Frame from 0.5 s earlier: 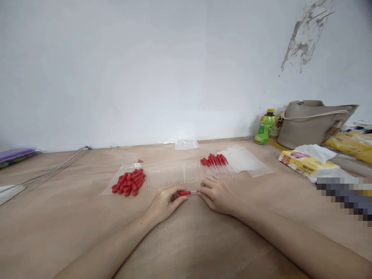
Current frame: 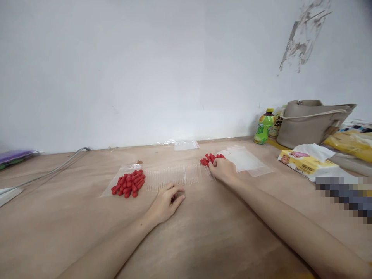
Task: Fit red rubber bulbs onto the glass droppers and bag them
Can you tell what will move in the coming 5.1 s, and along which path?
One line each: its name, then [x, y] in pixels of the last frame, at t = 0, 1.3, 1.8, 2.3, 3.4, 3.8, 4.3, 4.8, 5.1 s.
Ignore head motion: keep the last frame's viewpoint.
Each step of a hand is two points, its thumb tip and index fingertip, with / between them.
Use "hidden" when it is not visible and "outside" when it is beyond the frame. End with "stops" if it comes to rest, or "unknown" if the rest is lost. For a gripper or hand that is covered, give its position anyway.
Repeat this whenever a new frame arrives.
red rubber bulb: hidden hidden hidden [181, 188] [182, 193] [182, 193] [182, 195] [181, 198] [181, 198]
glass dropper tube: hidden [202, 174] [202, 180] [195, 183] [193, 191] [193, 191] [193, 193] [192, 196] [191, 197]
left hand: [184, 195]/[186, 193] [146, 171]/[141, 173] [130, 172]/[122, 175] [183, 191]/[186, 191] [185, 195]/[189, 193] [184, 195]/[187, 193] [186, 198]/[189, 197] stops
right hand: [212, 164]/[214, 170] [208, 177]/[204, 176] [207, 182]/[203, 181] [205, 186]/[198, 184] [203, 192]/[194, 191] [200, 191]/[197, 193] [201, 192]/[199, 196] [198, 195]/[201, 200] [195, 194]/[196, 203]

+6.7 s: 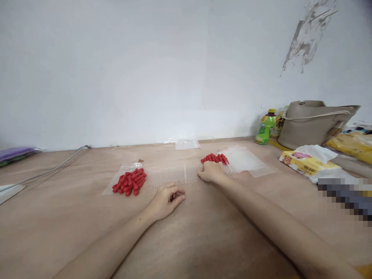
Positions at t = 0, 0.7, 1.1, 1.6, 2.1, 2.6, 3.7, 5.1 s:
glass dropper tube: [198, 174] [202, 182] [201, 183] [199, 183] [194, 189] [194, 189] [193, 192] [194, 195]
left hand: [184, 196]/[186, 195] [142, 170]/[138, 170] [135, 174]/[130, 178] [179, 194]/[179, 193] [185, 191]/[186, 192] [184, 191]/[186, 193] [186, 194]/[187, 199] [187, 200]/[189, 196]
right hand: [200, 171]/[204, 173] [208, 183]/[207, 186] [207, 185]/[207, 187] [207, 186]/[203, 186] [202, 191]/[201, 193] [202, 193]/[200, 193] [206, 191]/[198, 194] [196, 196]/[197, 199]

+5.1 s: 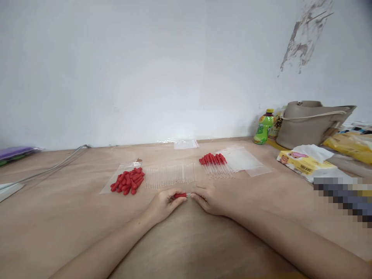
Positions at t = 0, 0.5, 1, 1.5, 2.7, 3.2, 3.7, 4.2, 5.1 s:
red rubber bulb: [181, 195] [200, 161] stops
glass dropper tube: [191, 195] [205, 167] hidden hidden hidden hidden hidden hidden hidden
glass dropper tube: hidden hidden hidden [194, 173] [196, 181] [193, 186] [188, 192] [188, 193] [189, 195]
left hand: [184, 199]/[187, 195] [181, 195]/[184, 190] [182, 194]/[184, 194] [182, 194]/[184, 195] [141, 165]/[135, 167] [175, 194]/[176, 192] [178, 194]/[181, 195] [180, 195]/[182, 197] [180, 198]/[183, 195]
right hand: [192, 195]/[194, 199] [205, 167]/[208, 175] [200, 165]/[204, 168] [197, 169]/[199, 171] [203, 186]/[197, 182] [201, 188]/[197, 188] [196, 193]/[191, 193] [196, 196]/[191, 196] [196, 195]/[193, 196]

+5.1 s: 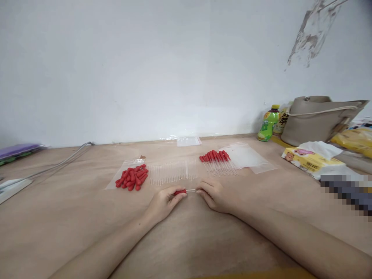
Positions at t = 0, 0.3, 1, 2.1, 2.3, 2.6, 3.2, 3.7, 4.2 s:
red rubber bulb: [181, 191] [181, 194] [192, 170] hidden hidden hidden hidden hidden hidden
glass dropper tube: [192, 191] [192, 194] [201, 176] hidden hidden hidden hidden hidden hidden
red rubber bulb: hidden hidden hidden hidden hidden hidden hidden [143, 162] [145, 153]
glass dropper tube: hidden hidden hidden [196, 169] [196, 169] [196, 162] [198, 179] stops
left hand: [184, 194]/[186, 191] [186, 197]/[188, 194] [182, 193]/[180, 176] [182, 195]/[184, 182] [182, 195]/[185, 184] [181, 192]/[183, 186] [144, 162]/[146, 162] [139, 167]/[146, 167] [148, 157]/[150, 151]
right hand: [200, 191]/[197, 192] [198, 194]/[196, 196] [204, 176]/[205, 182] [198, 166]/[201, 167] [198, 167]/[200, 168] [201, 166]/[203, 165] [205, 185]/[201, 182] stops

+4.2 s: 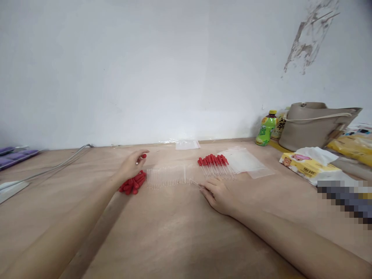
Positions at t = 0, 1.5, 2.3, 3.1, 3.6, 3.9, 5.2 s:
red rubber bulb: [144, 157] [179, 197] [178, 201] [207, 159] hidden hidden hidden
glass dropper tube: [195, 184] [189, 197] [189, 200] [210, 166] hidden hidden hidden
glass dropper tube: hidden hidden hidden hidden [193, 174] [192, 174] [197, 185]
left hand: [146, 160]/[149, 154] [182, 200]/[184, 201] [183, 204]/[185, 204] [179, 201]/[183, 201] [179, 202]/[183, 202] [180, 201]/[184, 201] [132, 177]/[126, 183]
right hand: [203, 189]/[198, 186] [198, 196]/[195, 199] [192, 201]/[195, 209] [208, 163]/[210, 169] [195, 171]/[198, 170] [196, 172]/[198, 171] [206, 187]/[205, 189]

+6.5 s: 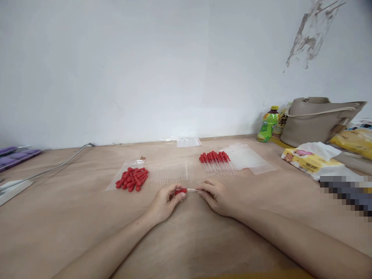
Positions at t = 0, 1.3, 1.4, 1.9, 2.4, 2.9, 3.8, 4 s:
red rubber bulb: [181, 191] [180, 198] [180, 198] [181, 199] [207, 154] hidden hidden hidden
glass dropper tube: [194, 190] [192, 197] [192, 197] [191, 197] [212, 160] hidden hidden hidden
left hand: [185, 194]/[186, 192] [187, 201]/[188, 201] [187, 201]/[188, 202] [188, 201]/[189, 201] [184, 197]/[188, 194] [184, 197]/[189, 194] [161, 181]/[157, 182] [145, 178]/[137, 181]
right hand: [201, 192]/[195, 192] [198, 196]/[196, 199] [197, 196]/[195, 200] [194, 197]/[196, 206] [212, 161]/[215, 169] [203, 163]/[207, 168] [203, 176]/[204, 176] [207, 180]/[205, 178]

